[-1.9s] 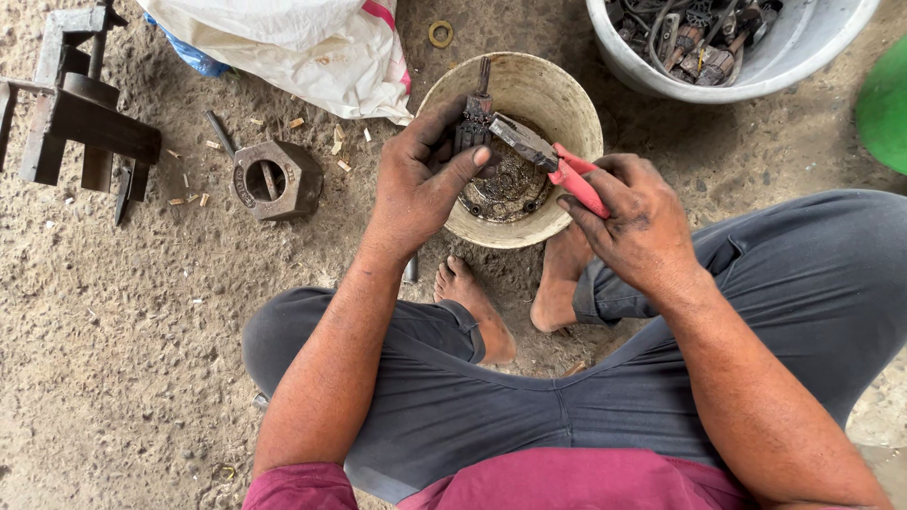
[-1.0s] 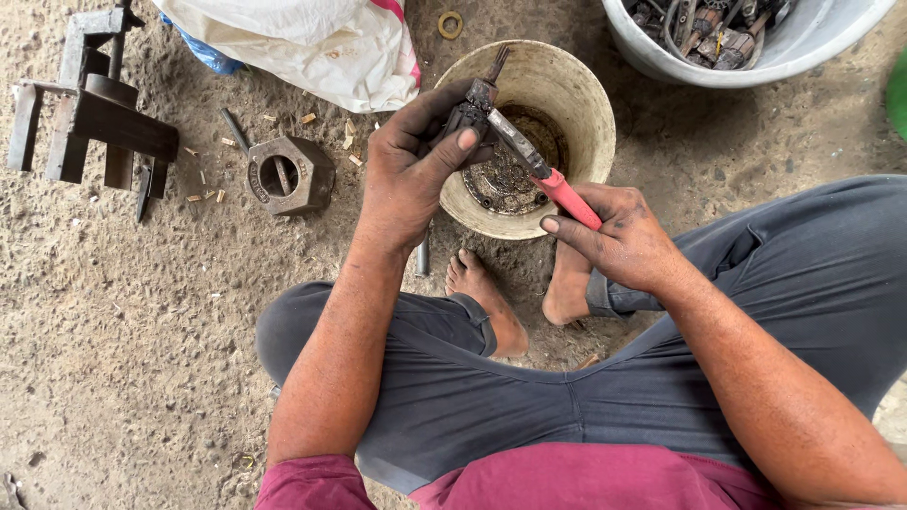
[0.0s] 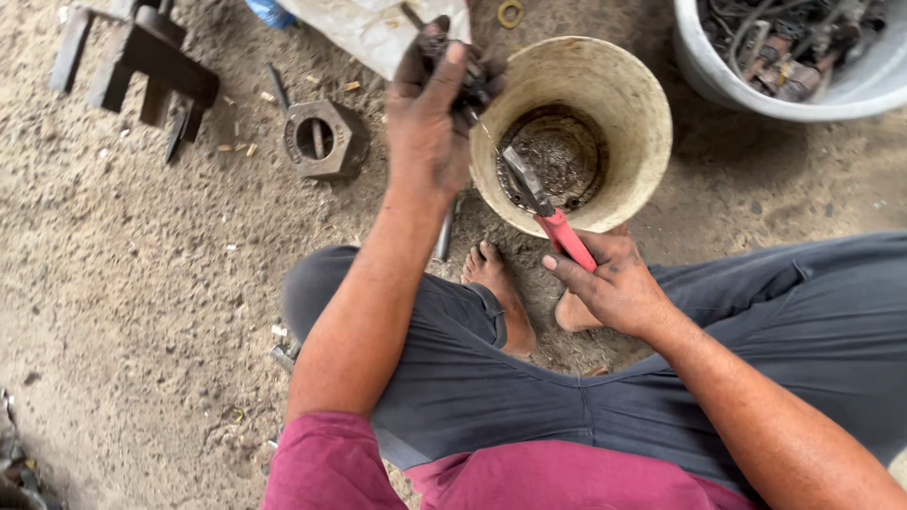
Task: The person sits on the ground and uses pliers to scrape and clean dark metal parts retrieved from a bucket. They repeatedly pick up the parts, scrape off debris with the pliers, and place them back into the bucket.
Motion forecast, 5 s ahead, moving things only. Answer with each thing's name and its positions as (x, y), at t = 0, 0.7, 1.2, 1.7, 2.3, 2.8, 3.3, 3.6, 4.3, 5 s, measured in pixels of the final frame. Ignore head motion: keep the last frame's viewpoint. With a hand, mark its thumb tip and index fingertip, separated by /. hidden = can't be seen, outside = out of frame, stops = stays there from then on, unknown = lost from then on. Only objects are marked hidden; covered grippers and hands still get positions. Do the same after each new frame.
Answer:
dark metal motor armature: (451, 68) (490, 57) (436, 42) (488, 36) (542, 106) (503, 76) (367, 36) (458, 74) (471, 71) (383, 36)
red-handled pliers: (547, 214) (657, 148) (647, 146) (643, 219) (584, 234) stops
thin wire strand: (485, 132) (623, 37) (618, 47) hidden hidden hidden hidden (736, 59) hidden hidden
left hand: (455, 56)/(449, 26) (491, 77)/(490, 30) (401, 17)/(423, 6) (494, 16)/outside (551, 80)/(557, 85) (524, 79)/(510, 60) (387, 14)/(389, 19) (480, 76)/(473, 64) (463, 31)/(475, 37) (360, 2)/(389, 26)
right hand: (549, 265)/(560, 264) (631, 208)/(625, 202) (640, 183)/(631, 182) (633, 177)/(632, 214) (621, 131)/(617, 116) (572, 140)/(572, 130) (534, 209)/(536, 200) (765, 47)/(770, 44) (548, 175)/(565, 176) (549, 204)/(550, 199)

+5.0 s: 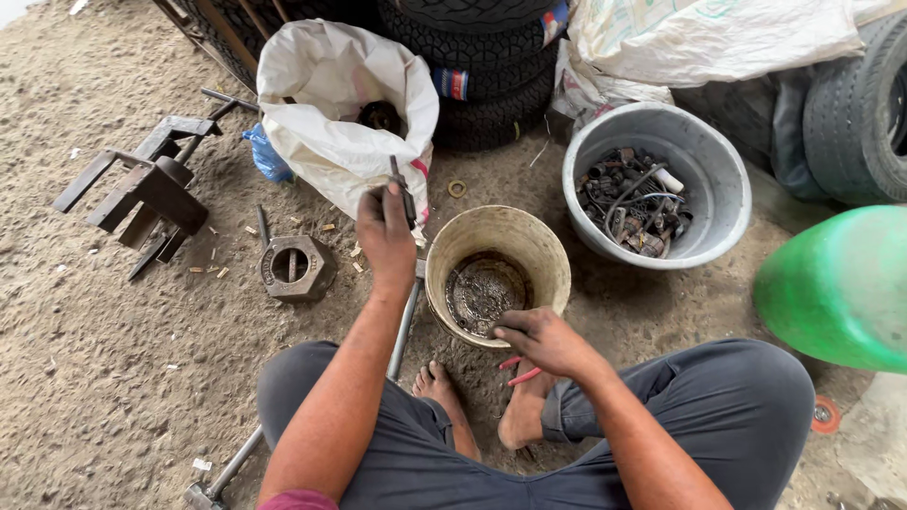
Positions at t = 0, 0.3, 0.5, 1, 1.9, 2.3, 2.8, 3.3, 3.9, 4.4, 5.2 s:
dark metal motor armature: (402, 203) (490, 258) (441, 224) (468, 243) (515, 264) (531, 296) (520, 301) (510, 305) (513, 310) (518, 295) (507, 278)
thin wire strand: hidden hidden hidden hidden hidden (579, 284) (541, 297) hidden hidden hidden hidden
left hand: (394, 182)/(406, 197) (482, 235)/(481, 239) (455, 218)/(449, 215) (489, 250)/(480, 238) (520, 280)/(527, 258) (538, 313)/(544, 299) (520, 313)/(522, 305) (517, 318)/(523, 305) (525, 325)/(539, 312) (528, 308)/(540, 290) (517, 284)/(520, 270)
right hand: (503, 337)/(503, 335) (495, 326)/(494, 288) (479, 320)/(477, 319) (557, 285)/(549, 277) (497, 340)/(496, 328) (599, 258)/(593, 255) (557, 296)/(550, 279) (563, 281)/(559, 269) (522, 321)/(516, 310) (514, 317)/(510, 301) (543, 279)/(541, 269)

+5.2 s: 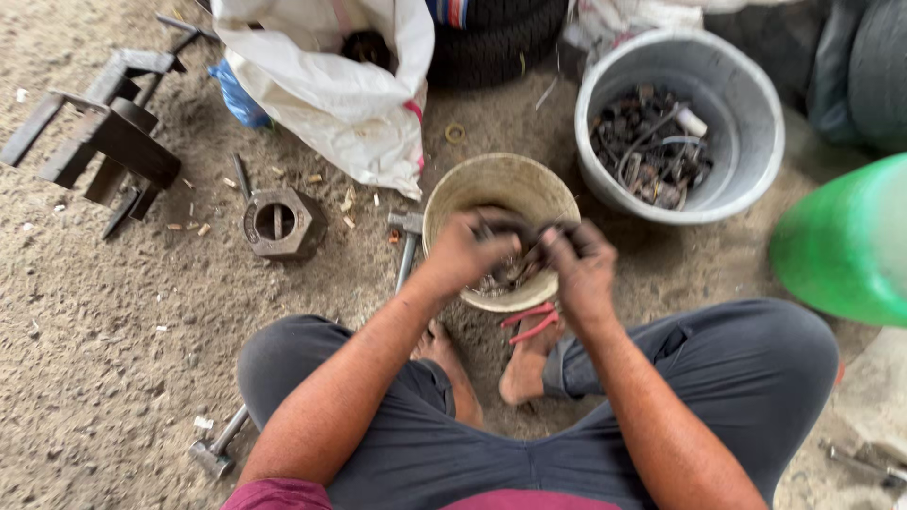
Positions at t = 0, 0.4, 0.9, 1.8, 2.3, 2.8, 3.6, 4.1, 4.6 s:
dark metal motor armature: (505, 238) (447, 196) (483, 187) (469, 189) (480, 195) (495, 213) (492, 216) (492, 207) (445, 185)
red-handled pliers: (536, 319) (536, 319) (531, 324) (553, 315) (624, 235) (584, 240) (581, 255) (570, 259) (553, 279)
left hand: (516, 245)/(519, 229) (456, 202)/(449, 169) (493, 206)/(495, 166) (493, 203)/(473, 167) (493, 224)/(497, 175) (511, 244)/(496, 190) (505, 241)/(500, 198) (486, 208)/(498, 183) (464, 179)/(437, 160)
right hand: (544, 238)/(542, 227) (623, 218)/(637, 221) (532, 302)/(539, 308) (562, 274)/(555, 283) (596, 260)/(594, 250) (555, 282)/(562, 262) (539, 304)/(547, 289) (530, 309)/(531, 314) (526, 328)/(528, 315)

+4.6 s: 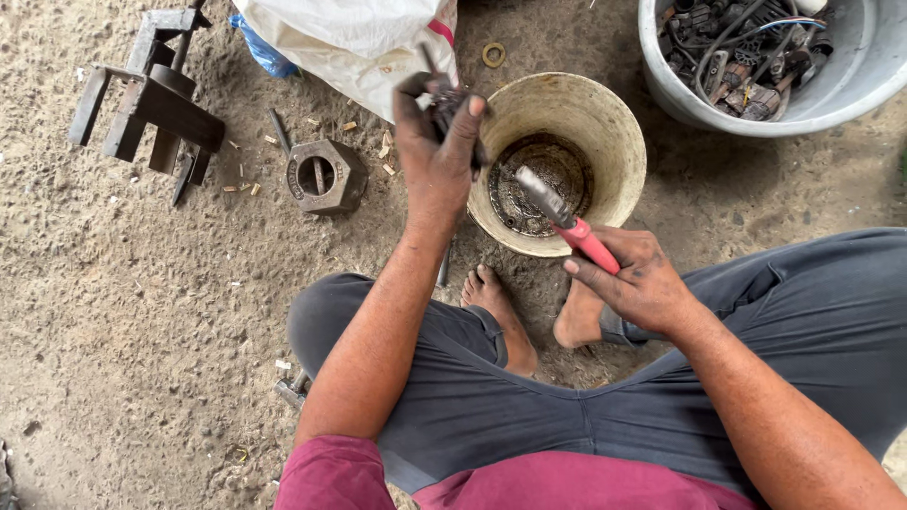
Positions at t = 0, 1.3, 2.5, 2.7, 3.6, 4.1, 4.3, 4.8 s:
dark metal motor armature: (452, 113) (496, 141) (524, 120) (538, 145) (475, 114) (491, 112) (516, 157) (507, 139)
red-handled pliers: (570, 227) (529, 236) (494, 293) stops
thin wire strand: hidden (496, 194) hidden hidden hidden hidden (600, 141) hidden
left hand: (472, 102)/(440, 83) (484, 106)/(510, 114) (548, 136)/(537, 92) (557, 161)/(548, 119) (507, 104)/(485, 84) (513, 107)/(507, 75) (522, 125)/(543, 119) (488, 104)/(508, 108)
right hand: (567, 269)/(569, 253) (558, 272)/(568, 256) (667, 155)/(682, 155) (608, 152)/(612, 131) (514, 247)/(511, 226) (556, 214)/(552, 201) (667, 129)/(665, 120) (540, 190)/(536, 184)

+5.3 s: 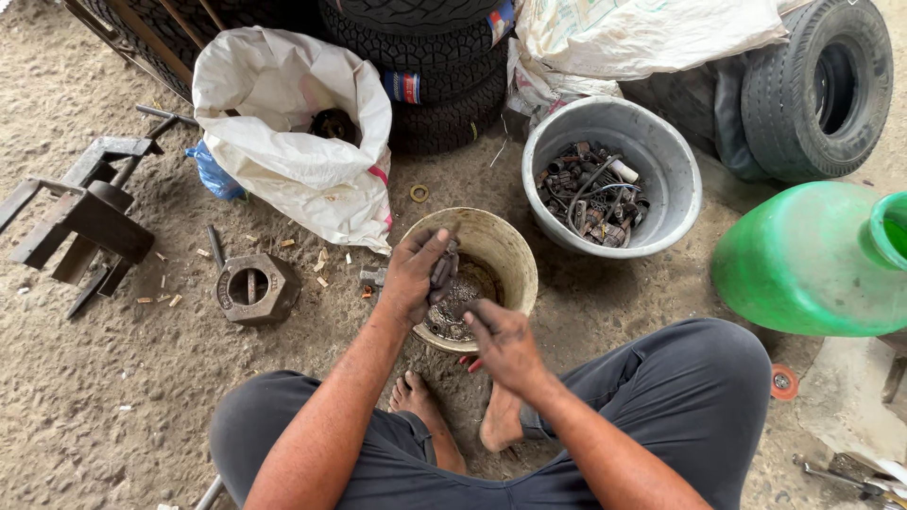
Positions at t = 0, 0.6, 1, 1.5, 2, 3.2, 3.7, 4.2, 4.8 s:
dark metal motor armature: (442, 269) (418, 245) (433, 239) (473, 270) (461, 267) (465, 259) (488, 273) (442, 251) (444, 249)
thin wire strand: hidden (436, 294) (525, 446) hidden hidden hidden (528, 281) hidden hidden
left hand: (443, 231)/(452, 237) (405, 213)/(420, 224) (452, 236)/(437, 219) (492, 266)/(484, 261) (478, 256)/(472, 267) (476, 255)/(467, 238) (512, 288)/(504, 273) (448, 228)/(455, 247) (464, 246)/(455, 227)
right hand: (466, 316)/(461, 312) (459, 341)/(451, 333) (493, 340)/(481, 335) (495, 311)/(500, 285) (491, 295)/(486, 292) (479, 321)/(477, 315) (543, 278)/(536, 276) (501, 297)/(495, 296) (476, 307)/(469, 301)

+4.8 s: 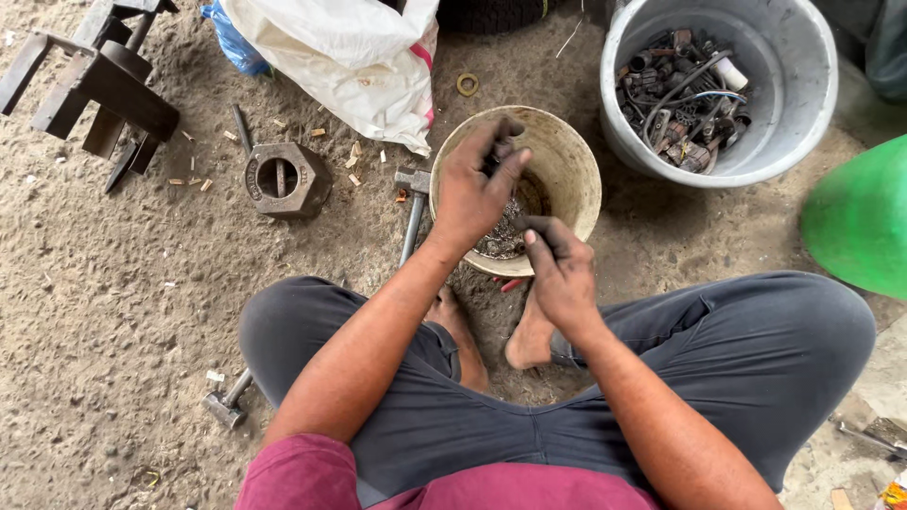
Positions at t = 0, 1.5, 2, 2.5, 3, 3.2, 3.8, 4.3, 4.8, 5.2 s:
dark metal motor armature: (497, 159) (536, 254) (539, 246) (550, 233) (554, 226) (542, 227) (474, 150) (498, 138) (509, 144) (519, 161)
red-handled pliers: (509, 285) (509, 285) (509, 285) (509, 285) (509, 285) (509, 285) (509, 285) (509, 285) (585, 236) (663, 164)
left hand: (522, 158)/(514, 132) (544, 265)/(565, 259) (540, 253)/(555, 252) (564, 242)/(580, 227) (567, 232)/(577, 218) (560, 228)/(573, 205) (500, 148)/(494, 146) (514, 160)/(505, 89) (533, 174)/(522, 95) (551, 192)/(546, 114)
right hand: (526, 232)/(518, 223) (581, 226)/(569, 217) (543, 226)/(537, 229) (534, 254)/(529, 241) (541, 238)/(532, 227) (572, 232)/(555, 209) (619, 172)/(642, 155) (543, 211)/(553, 216) (562, 215)/(573, 221) (680, 146)/(694, 136)

